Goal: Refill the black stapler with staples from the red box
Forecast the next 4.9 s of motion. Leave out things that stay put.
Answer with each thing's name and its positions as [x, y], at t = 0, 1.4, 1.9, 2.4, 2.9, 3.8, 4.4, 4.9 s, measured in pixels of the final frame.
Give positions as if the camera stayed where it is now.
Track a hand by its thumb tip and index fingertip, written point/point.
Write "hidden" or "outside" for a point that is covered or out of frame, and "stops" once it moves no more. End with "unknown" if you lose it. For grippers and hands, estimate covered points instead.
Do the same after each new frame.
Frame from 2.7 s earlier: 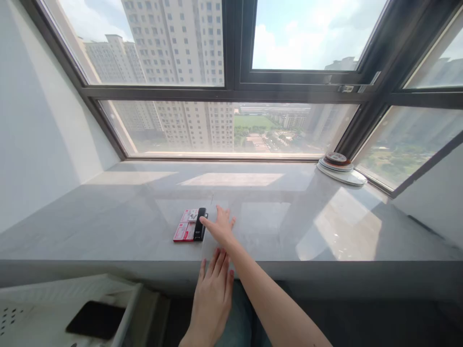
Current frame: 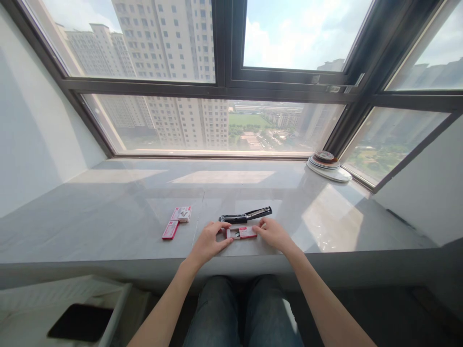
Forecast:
left hand: [232, 239]/[232, 226] [228, 236]/[226, 222] [237, 230]/[239, 231] [232, 230]/[232, 230] stops
right hand: [255, 227]/[257, 230] [253, 228]/[251, 226] [245, 236]/[244, 228] [240, 236]/[240, 234] [230, 223]/[230, 221] [229, 225]/[229, 223] [230, 224]/[229, 223] [238, 218]/[237, 219]

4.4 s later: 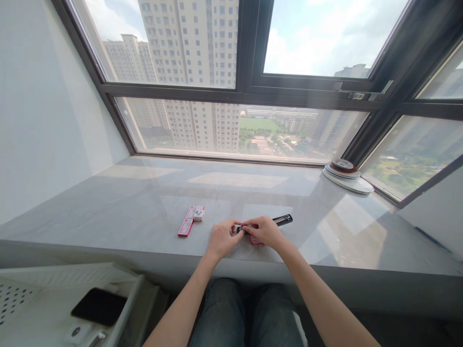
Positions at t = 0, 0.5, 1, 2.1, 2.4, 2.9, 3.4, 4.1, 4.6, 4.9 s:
black stapler: [262, 226] [262, 225] [260, 224] [262, 225] [261, 225] [264, 225] [250, 223] [277, 225] [259, 230] [259, 230]
red staple box: [255, 241] [255, 241] [255, 241] [255, 241] [255, 241] [255, 241] [255, 241] [261, 233] [253, 235] [258, 242]
left hand: [243, 231]/[242, 226] [245, 231]/[245, 225] [246, 230]/[245, 226] [247, 230]/[244, 225] [247, 233]/[244, 228] [248, 234]/[245, 228] [248, 233]/[245, 228] [252, 242]/[268, 234] [249, 245]/[253, 222] [228, 227]/[226, 217]
right hand: [246, 227]/[244, 226] [254, 222]/[252, 223] [251, 223]/[252, 229] [253, 222]/[254, 228] [253, 223]/[254, 228] [281, 225]/[281, 230] [251, 226]/[255, 222] [277, 219]/[275, 223] [259, 224]/[255, 228] [278, 223]/[275, 220]

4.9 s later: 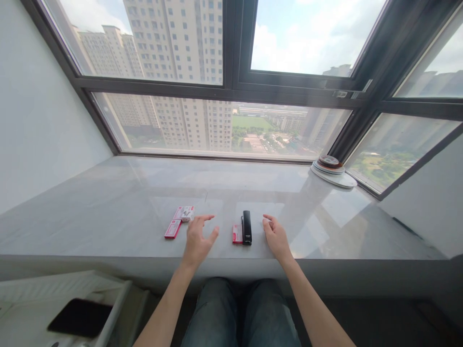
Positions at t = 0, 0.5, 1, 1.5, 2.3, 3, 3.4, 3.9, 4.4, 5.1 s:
black stapler: [247, 227] [247, 227] [247, 226] [247, 228] [247, 228] [247, 227] [248, 227] [248, 227] [247, 226] [288, 221]
red staple box: [237, 234] [237, 234] [237, 234] [237, 234] [237, 234] [237, 234] [237, 234] [237, 234] [241, 242] [282, 236]
red staple box: [173, 228] [192, 239] [240, 229] [244, 236] [244, 236] [244, 236] [244, 236] [244, 236] [242, 239] [282, 232]
red staple box: [179, 213] [179, 213] [179, 213] [179, 213] [182, 230] [238, 229] [239, 229] [239, 230] [239, 231] [280, 226]
small white patterned box: [187, 213] [187, 213] [187, 213] [187, 213] [187, 213] [187, 213] [187, 213] [191, 212] [238, 216] [275, 213]
left hand: [215, 226]/[213, 216] [197, 249]/[193, 227] [241, 242]/[242, 222] [213, 214]/[217, 205] [184, 240]/[179, 237] [243, 243]/[243, 219] [245, 246]/[243, 220] [188, 207]/[185, 213] [235, 213]/[231, 222] [274, 211]/[272, 230]
right hand: [265, 219]/[263, 216] [258, 223]/[257, 220] [250, 229]/[249, 223] [254, 227]/[253, 220] [252, 229]/[251, 223] [252, 228]/[250, 223] [252, 229]/[249, 227] [246, 245]/[256, 219] [242, 246]/[243, 227] [284, 241]/[282, 231]

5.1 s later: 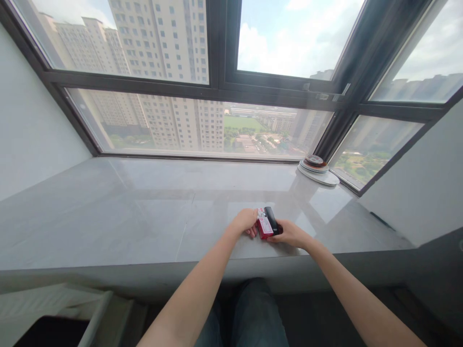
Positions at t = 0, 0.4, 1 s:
black stapler: [273, 221] [294, 217] [293, 216]
red staple box: [265, 236] [287, 232] [287, 229]
red staple box: [265, 232] [288, 228] [287, 226]
red staple box: [265, 226] [288, 221] [287, 220]
small white patterned box: [261, 213] [282, 210] [280, 209]
left hand: [261, 211]/[259, 230] [280, 206]/[280, 223] [209, 202]/[213, 206]
right hand: [269, 240]/[268, 230] [291, 234]/[289, 223] [259, 246]/[254, 238]

